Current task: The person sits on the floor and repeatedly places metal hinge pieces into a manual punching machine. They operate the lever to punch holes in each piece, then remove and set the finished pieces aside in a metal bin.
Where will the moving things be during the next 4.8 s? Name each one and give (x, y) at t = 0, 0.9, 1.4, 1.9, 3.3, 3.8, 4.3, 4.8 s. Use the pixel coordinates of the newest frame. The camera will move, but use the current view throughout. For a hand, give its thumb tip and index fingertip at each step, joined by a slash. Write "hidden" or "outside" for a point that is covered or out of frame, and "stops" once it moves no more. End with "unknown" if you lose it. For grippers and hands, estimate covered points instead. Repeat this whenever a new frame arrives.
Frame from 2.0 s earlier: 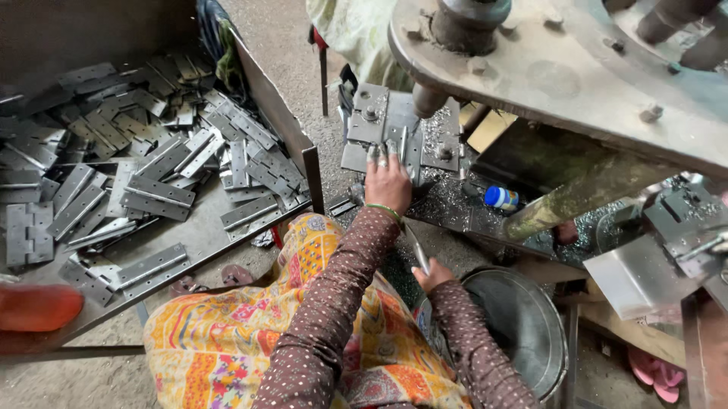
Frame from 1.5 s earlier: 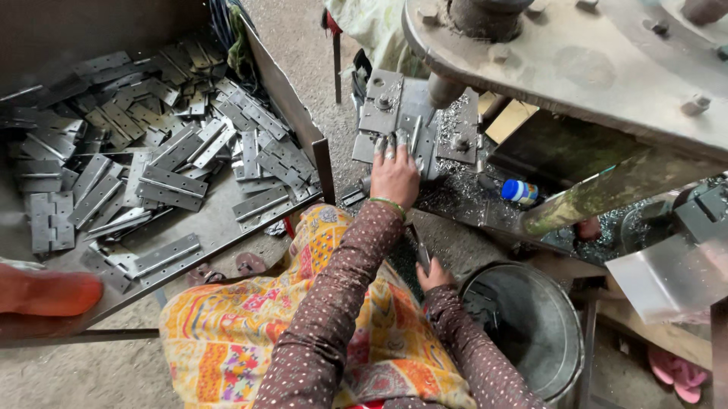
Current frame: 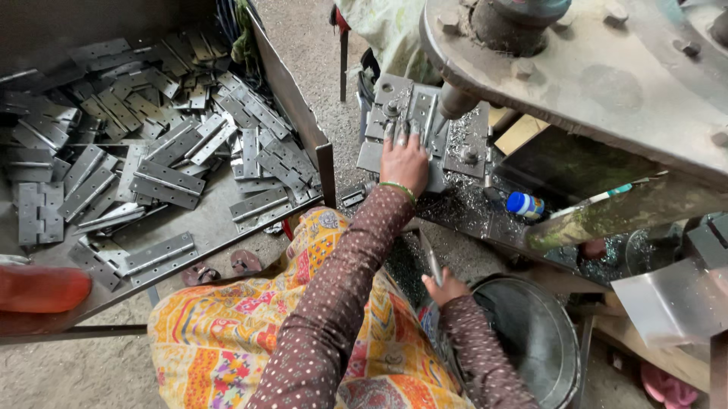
metal machine lever handle: (433, 264) (455, 249) (459, 243) (444, 245) (443, 252) (432, 266) (437, 260) (428, 262)
steel hinge: (158, 258) (158, 258) (178, 254) (212, 178) (423, 153) (423, 156) (429, 133) (426, 133)
left hand: (418, 155)/(416, 147) (268, 207)/(274, 187) (158, 250)/(164, 237) (207, 184)/(194, 168) (431, 183)/(416, 169) (415, 181)/(413, 169) (422, 159)/(417, 152) (421, 164)/(416, 156)
right hand: (427, 276)/(443, 279) (445, 261)/(458, 267) (449, 259)/(462, 265) (436, 264)/(449, 269) (434, 269)/(449, 267) (429, 276)/(444, 277) (429, 274)/(443, 278) (425, 272)/(436, 276)

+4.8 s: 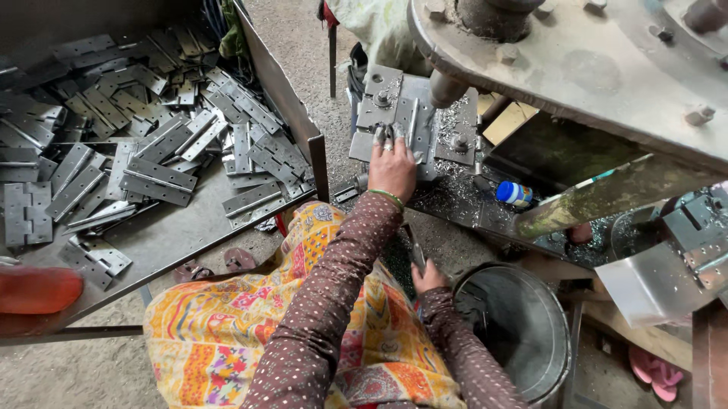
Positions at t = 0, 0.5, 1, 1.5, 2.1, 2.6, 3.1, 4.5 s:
metal machine lever handle: (417, 254) (426, 251) (431, 248) (424, 256) (433, 249) (435, 245) (428, 251) (419, 255)
steel hinge: (411, 125) (417, 113) (417, 103) (421, 103) (428, 191) (405, 143) (419, 144) (416, 127)
left hand: (407, 156)/(402, 149) (411, 144)/(407, 136) (408, 138)/(407, 132) (410, 130)/(408, 128) (419, 193)/(421, 188) (411, 164)/(380, 148) (412, 170)/(408, 157) (408, 158)/(403, 149)
right hand: (414, 265)/(425, 268) (419, 266)/(432, 272) (423, 269)/(439, 276) (420, 267)/(437, 268) (423, 260)/(441, 261) (424, 260)/(442, 263) (421, 264)/(436, 264) (413, 264)/(425, 264)

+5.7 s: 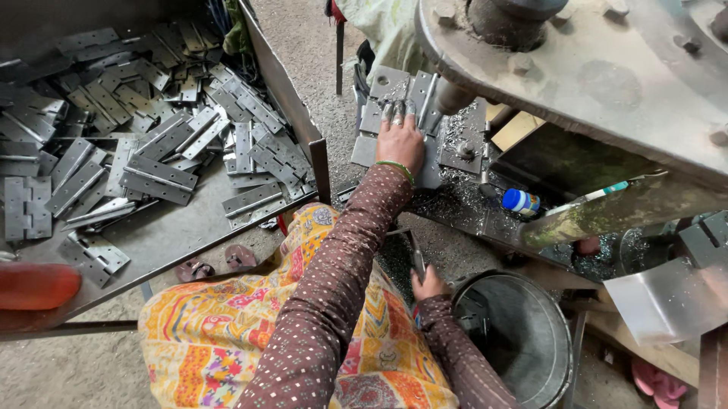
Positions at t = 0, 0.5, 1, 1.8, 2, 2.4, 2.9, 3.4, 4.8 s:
metal machine lever handle: (417, 262) (446, 251) (456, 248) (438, 255) (438, 257) (434, 254) (433, 253) (424, 265) (422, 262)
steel hinge: (159, 181) (159, 181) (182, 179) (288, 146) (316, 153) (396, 164) (413, 163) (420, 154) (423, 134)
left hand: (414, 135)/(410, 129) (307, 183)/(300, 161) (177, 168)/(134, 142) (247, 153)/(240, 144) (286, 154)/(278, 149) (371, 189)/(359, 172) (422, 203)/(407, 183) (422, 183)/(411, 169) (414, 169)/(410, 158)
right hand: (414, 272)/(425, 277) (434, 269)/(452, 278) (445, 265)/(455, 273) (428, 271)/(445, 274) (429, 274)/(446, 277) (423, 270)/(441, 269) (421, 269)/(442, 268) (416, 278)/(430, 281) (414, 272)/(426, 277)

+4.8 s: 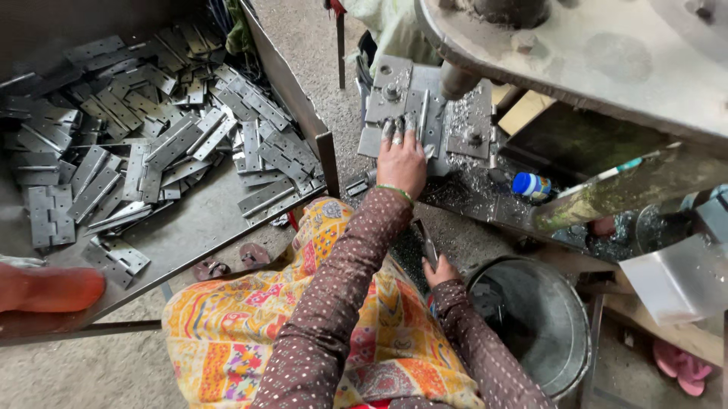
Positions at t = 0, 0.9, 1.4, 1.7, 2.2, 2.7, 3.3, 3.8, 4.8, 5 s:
metal machine lever handle: (430, 251) (440, 246) (440, 248) (445, 239) (443, 243) (445, 242) (442, 243) (442, 250) (429, 258) (433, 258)
steel hinge: (422, 122) (427, 94) (428, 98) (428, 176) (419, 145) (412, 132) (426, 142) (425, 137) (427, 112) (424, 116)
left hand: (415, 157)/(411, 146) (419, 127)/(417, 126) (417, 135)/(414, 135) (418, 200)/(420, 186) (410, 147)/(398, 136) (413, 148)/(395, 125) (421, 167)/(415, 156) (417, 170)/(412, 158) (421, 145)/(418, 132) (417, 149)/(415, 143)
right hand: (423, 262)/(435, 267) (433, 265)/(449, 270) (434, 265)/(449, 264) (437, 260)/(456, 263) (434, 260)/(452, 263) (436, 260)/(452, 266) (435, 262)/(449, 266) (436, 266)/(448, 267) (422, 267)/(434, 271) (427, 270)/(440, 273)

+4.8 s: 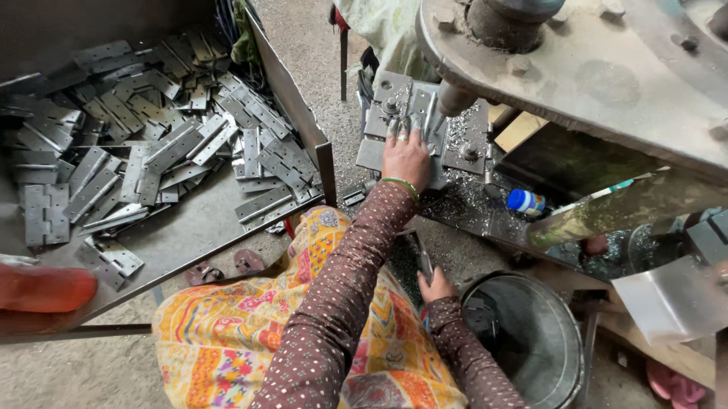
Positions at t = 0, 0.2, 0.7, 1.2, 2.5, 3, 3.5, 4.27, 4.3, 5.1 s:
metal machine lever handle: (424, 262) (429, 263) (425, 261) (453, 250) (442, 248) (439, 247) (428, 258) (442, 249) (443, 249) (427, 262)
steel hinge: (427, 118) (423, 122) (425, 100) (425, 99) (425, 99) (425, 99) (425, 99) hidden hidden hidden
steel hinge: (289, 165) (289, 165) (289, 165) (283, 162) (407, 170) (420, 149) (419, 150) (422, 127) (423, 124) (429, 104)
left hand: (420, 150)/(417, 137) (416, 155)/(413, 149) (418, 139)/(417, 137) (284, 166)/(265, 143) (409, 199)/(411, 189) (414, 181)/(411, 169) (410, 181)/(409, 170) (416, 162)/(412, 156) (416, 161)/(412, 158) (419, 134)/(416, 134)
right hand: (417, 272)/(429, 276) (422, 275)/(435, 278) (416, 268)/(428, 271) (442, 263)/(459, 269) (431, 264)/(451, 264) (430, 266)/(448, 268) (425, 267)/(440, 267) (433, 271)/(450, 275) (434, 271)/(452, 275) (421, 269)/(436, 275)

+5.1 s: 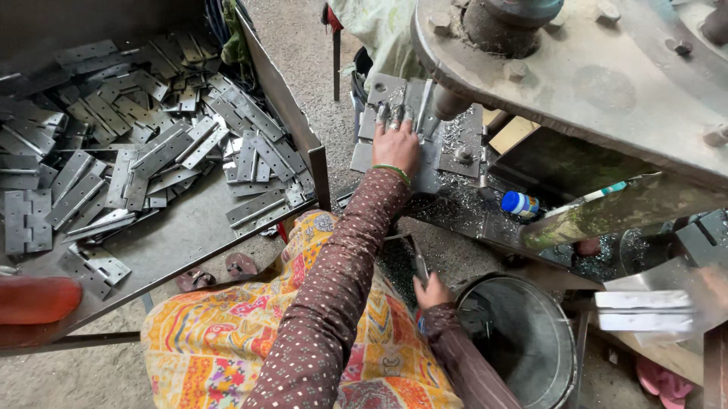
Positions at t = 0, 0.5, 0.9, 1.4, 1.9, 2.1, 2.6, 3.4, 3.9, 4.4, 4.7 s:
metal machine lever handle: (421, 267) (430, 255) (433, 257) (431, 255) (431, 256) (424, 263) (423, 266) (421, 262) (416, 268) (439, 252) (441, 250)
steel hinge: (422, 108) (414, 142) (444, 197) (410, 159) (418, 150) (420, 149) (415, 136) (423, 116) (417, 108) (422, 100) (422, 100)
left hand: (411, 139)/(409, 138) (407, 190)/(403, 183) (428, 205)/(418, 196) (405, 178)/(395, 156) (416, 179)/(408, 166) (414, 180)/(408, 163) (410, 161)/(405, 148) (411, 156)/(409, 147) (407, 143)/(404, 138) (313, 175)/(303, 154) (265, 164)/(232, 146)
right hand: (414, 275)/(430, 280) (424, 275)/(442, 278) (423, 274)/(441, 277) (424, 276)/(441, 281) (422, 272)/(437, 277) (414, 274)/(427, 274) (419, 275)/(433, 278) (412, 275)/(424, 279) (411, 277)/(423, 283) (430, 272)/(446, 277) (430, 266)/(443, 274)

